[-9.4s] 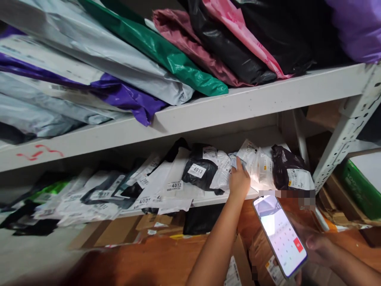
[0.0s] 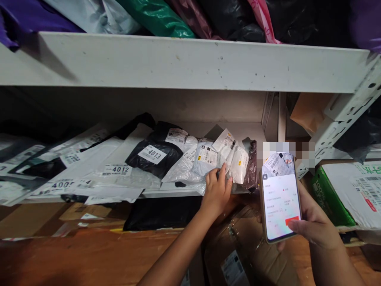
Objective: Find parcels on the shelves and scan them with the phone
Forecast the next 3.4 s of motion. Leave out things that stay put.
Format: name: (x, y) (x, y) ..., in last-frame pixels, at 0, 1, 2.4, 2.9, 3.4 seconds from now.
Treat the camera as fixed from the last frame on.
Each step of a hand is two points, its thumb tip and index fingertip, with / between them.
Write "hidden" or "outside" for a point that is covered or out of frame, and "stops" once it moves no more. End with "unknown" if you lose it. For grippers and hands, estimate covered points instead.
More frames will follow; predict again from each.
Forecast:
smartphone: (280, 195) (248, 203) (211, 191) (212, 194) (245, 194)
white parcel with yellow sticker: (225, 146) (227, 147) hidden hidden (208, 154)
left hand: (227, 179)/(225, 165) (221, 146)/(218, 139) unknown
right hand: (288, 227)/(281, 171) (261, 234)/(247, 179) (217, 186)/(212, 174) (215, 213)/(214, 178) (257, 221)/(247, 172)

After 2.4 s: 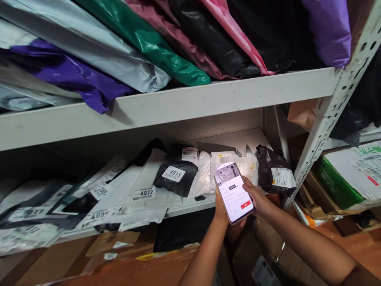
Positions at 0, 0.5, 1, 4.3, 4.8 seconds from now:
smartphone: (234, 192) (236, 194) (264, 188) (244, 194) (268, 185)
right hand: (239, 186)/(231, 178) (243, 208)/(234, 181) (279, 207)/(261, 171) (251, 216)/(243, 180) (274, 205)/(267, 170)

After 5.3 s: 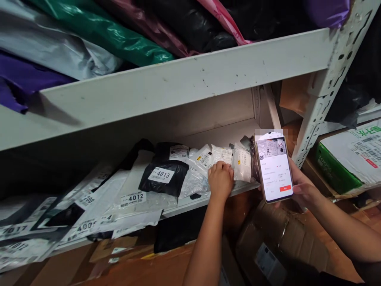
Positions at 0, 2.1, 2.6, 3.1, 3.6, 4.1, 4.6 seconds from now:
smartphone: (274, 168) (256, 193) (256, 191) (274, 176) (280, 165) (260, 184) (261, 183)
pale plastic parcel with barcode label: (242, 163) (242, 163) (242, 163) (242, 163) (237, 163) (238, 155) (240, 153)
right hand: (288, 191)/(273, 151) (266, 187)/(249, 178) (271, 211)/(253, 177) (289, 195)/(269, 162) (291, 180)/(277, 152) (271, 183)/(255, 172) (271, 181)/(256, 172)

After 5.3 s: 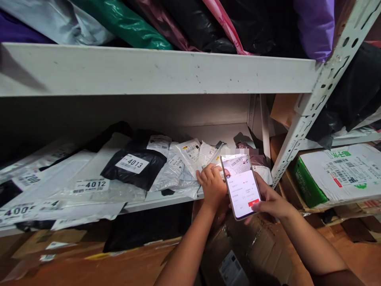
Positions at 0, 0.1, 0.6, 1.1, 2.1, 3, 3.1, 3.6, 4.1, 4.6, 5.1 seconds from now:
smartphone: (241, 185) (241, 185) (244, 184) (279, 165) (265, 170) (263, 171) (263, 172) (263, 175) (261, 180) (262, 194) (250, 202)
dark brown plastic parcel: (255, 159) (255, 159) (255, 159) (255, 159) (255, 159) (255, 159) (255, 159) (242, 165) (235, 161) (240, 163) (240, 163)
pale plastic parcel with barcode label: (219, 160) (220, 160) (220, 160) (222, 160) (224, 158) (241, 252) (246, 258) (249, 259) stops
left hand: (223, 173)/(221, 170) (223, 173)/(221, 170) (225, 173)/(220, 170) (225, 175)/(220, 169) (226, 167)/(218, 166) (224, 257)/(225, 246) (245, 242)/(243, 233) (236, 181)/(233, 178) (224, 170)/(216, 169) (231, 189)/(234, 190) (210, 194)/(214, 193)
right hand: (248, 212)/(241, 173) (249, 211)/(241, 174) (243, 202)/(244, 173) (284, 183)/(280, 153) (267, 187)/(269, 156) (267, 192)/(267, 157) (265, 194)/(268, 157) (272, 188)/(264, 164) (261, 204)/(261, 169) (274, 196)/(257, 176) (262, 202)/(246, 184)

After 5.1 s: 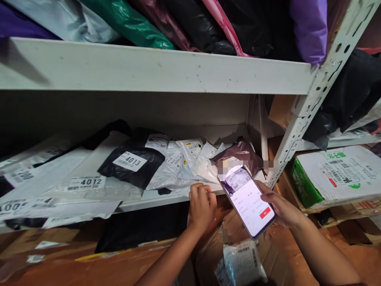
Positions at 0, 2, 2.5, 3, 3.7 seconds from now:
smartphone: (247, 200) (267, 214) (247, 232) (235, 248) (230, 253)
pale plastic parcel with barcode label: (243, 263) outside outside outside outside
left hand: (207, 193)/(211, 193) outside/(254, 278) outside (221, 248)/(239, 241) (223, 265)/(228, 242)
right hand: (258, 201)/(243, 183) (280, 233)/(266, 199) (247, 238)/(249, 222) (231, 248)/(236, 237) (230, 271)/(230, 242)

